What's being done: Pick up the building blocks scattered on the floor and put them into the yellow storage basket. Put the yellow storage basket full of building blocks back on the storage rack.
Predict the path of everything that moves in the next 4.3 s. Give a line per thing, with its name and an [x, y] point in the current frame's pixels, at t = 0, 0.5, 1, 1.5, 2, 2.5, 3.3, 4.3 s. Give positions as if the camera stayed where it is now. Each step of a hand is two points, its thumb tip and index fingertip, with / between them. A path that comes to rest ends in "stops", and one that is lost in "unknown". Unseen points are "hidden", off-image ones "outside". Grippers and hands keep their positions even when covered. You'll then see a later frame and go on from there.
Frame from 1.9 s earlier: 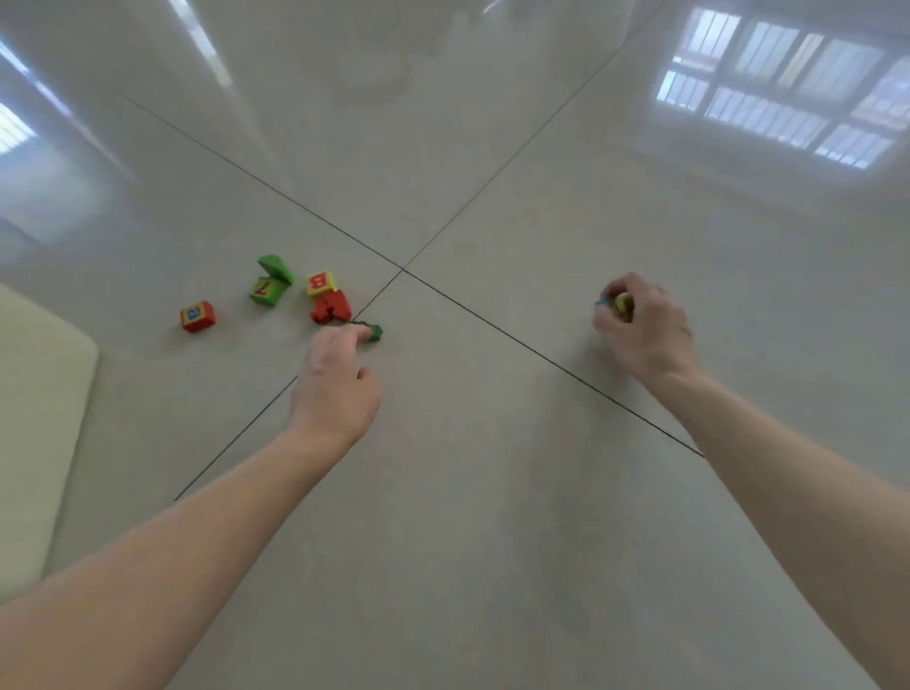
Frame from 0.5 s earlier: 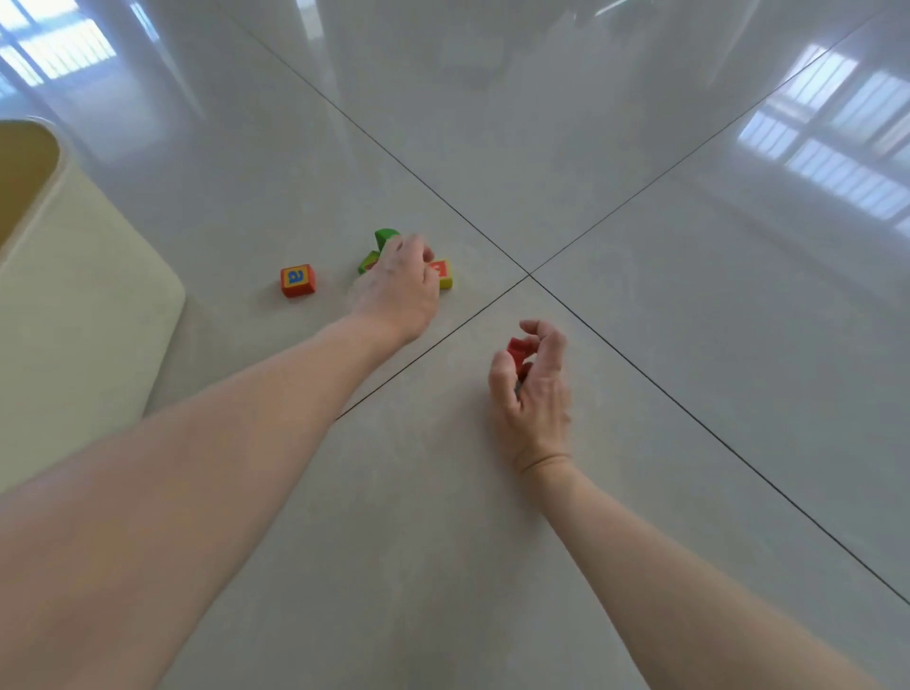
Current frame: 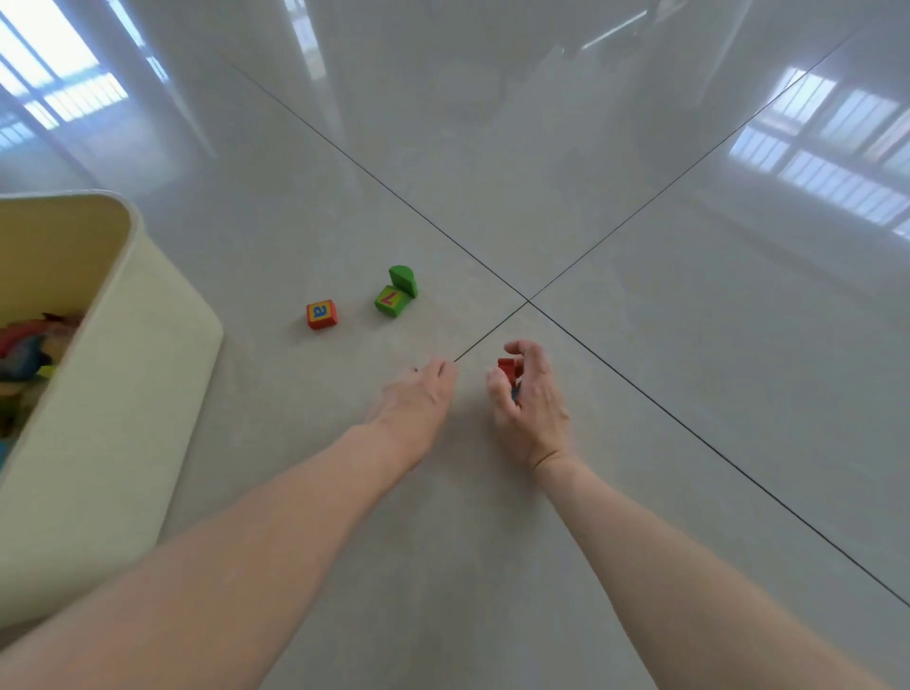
green number cube block: [391, 300] [391, 300] [391, 300] [391, 300] [391, 300] [410, 300] outside hidden
yellow number cube block: [263, 316] outside [71, 385] [71, 385] [71, 385] [71, 385] [71, 385] hidden
red notched block: [508, 370] [245, 351] [83, 421] outside hidden hidden hidden hidden
blue and yellow block: [515, 391] [239, 388] hidden hidden hidden hidden hidden hidden
yellow storage basket: [85, 391] [85, 391] [85, 391] [85, 391] [85, 391] [85, 391] [85, 391] [65, 551]
left hand: [419, 408]/[441, 368] outside outside [323, 322]/[332, 298] [364, 265]/[357, 273] [424, 311]/[411, 287] outside outside
right hand: [490, 368]/[497, 349] [237, 310]/[178, 337] [219, 292]/[178, 321] [411, 443]/[434, 387] [419, 441]/[437, 387] [419, 441]/[438, 390] [366, 381]/[390, 348] [318, 420]/[315, 386]

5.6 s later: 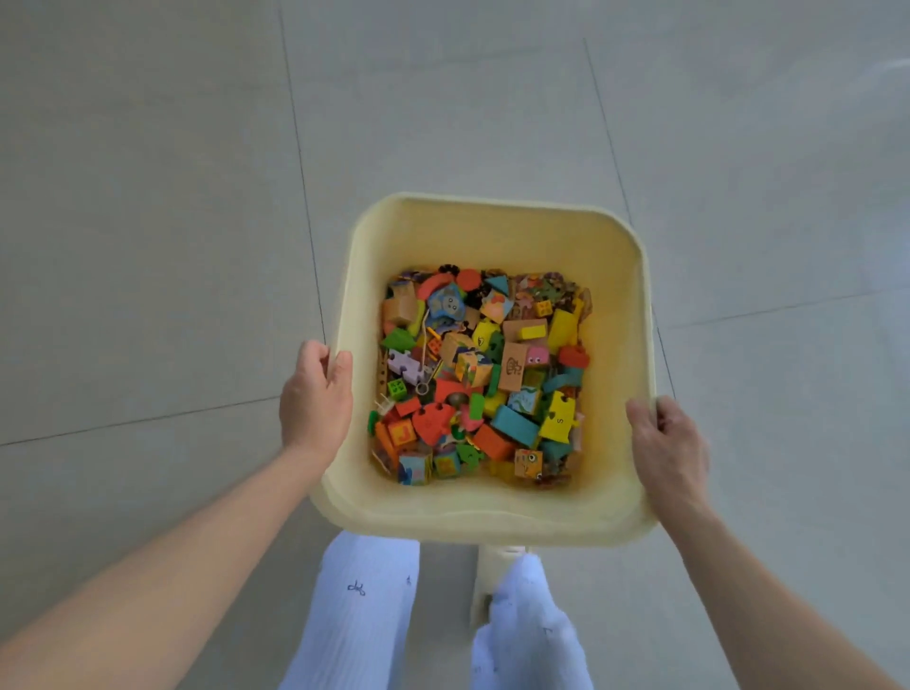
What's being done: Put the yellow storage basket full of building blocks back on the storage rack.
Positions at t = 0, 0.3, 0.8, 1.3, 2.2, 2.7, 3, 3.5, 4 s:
yellow storage basket: [486, 373] [387, 461] outside hidden hidden hidden hidden hidden hidden
left hand: [339, 349]/[333, 364] [113, 500]/[118, 524] outside unknown
right hand: [635, 400]/[651, 433] [615, 403]/[632, 451] outside unknown

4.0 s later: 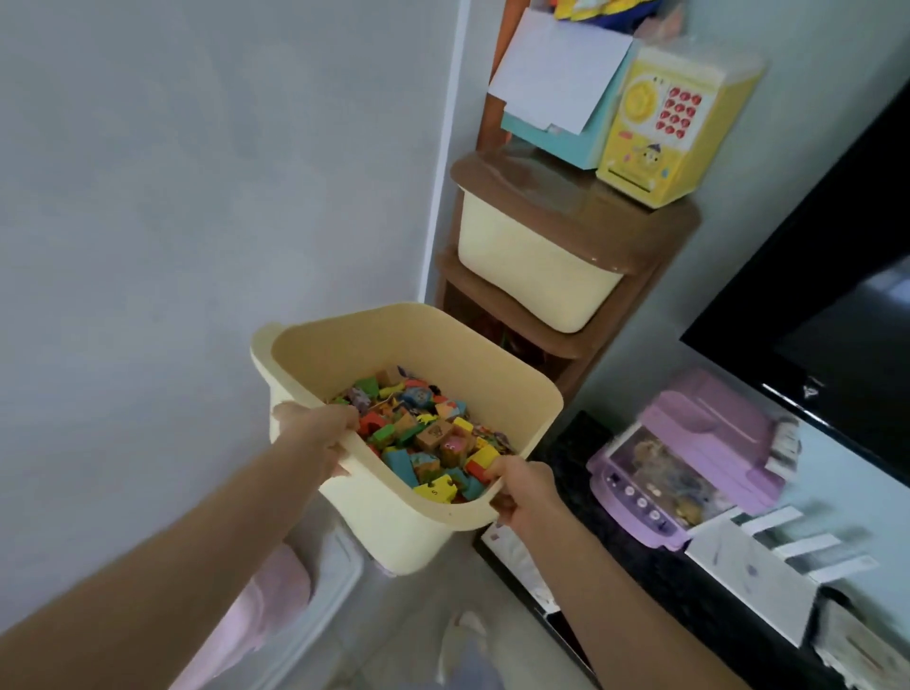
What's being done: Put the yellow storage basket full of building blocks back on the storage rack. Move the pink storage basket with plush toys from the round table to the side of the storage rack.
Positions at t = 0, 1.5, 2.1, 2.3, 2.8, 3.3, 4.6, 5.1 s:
yellow storage basket: [409, 427] [445, 352] [468, 331] [481, 335] [502, 343] [498, 334] stops
left hand: [355, 425]/[319, 407] [416, 372]/[383, 354] [470, 292]/[428, 309] [491, 294]/[445, 301] [498, 302]/[465, 287] [402, 331]/[401, 321] outside unknown
right hand: [485, 478]/[489, 470] [436, 392]/[456, 368] [504, 387]/[496, 340] [519, 374]/[512, 315] [527, 377]/[514, 328] [499, 348]/[499, 325] outside unknown

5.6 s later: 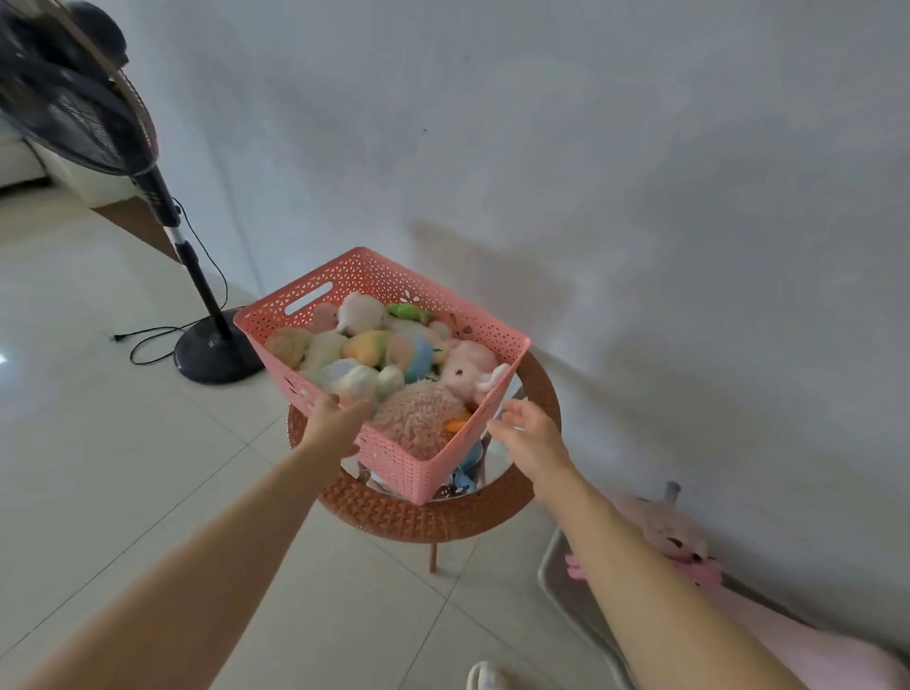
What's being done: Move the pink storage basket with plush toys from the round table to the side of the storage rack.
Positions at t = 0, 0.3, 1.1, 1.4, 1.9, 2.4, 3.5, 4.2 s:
pink basket of plush toys: [384, 367] [390, 357] [418, 396] [507, 424] outside outside outside outside
left hand: [370, 405]/[346, 398] [396, 410]/[352, 413] [369, 479]/[366, 429] [440, 509]/[445, 448] outside/[789, 682] outside outside outside
right hand: [486, 418]/[495, 401] [489, 402]/[491, 394] [482, 470]/[491, 455] [572, 518]/[583, 504] outside outside outside outside

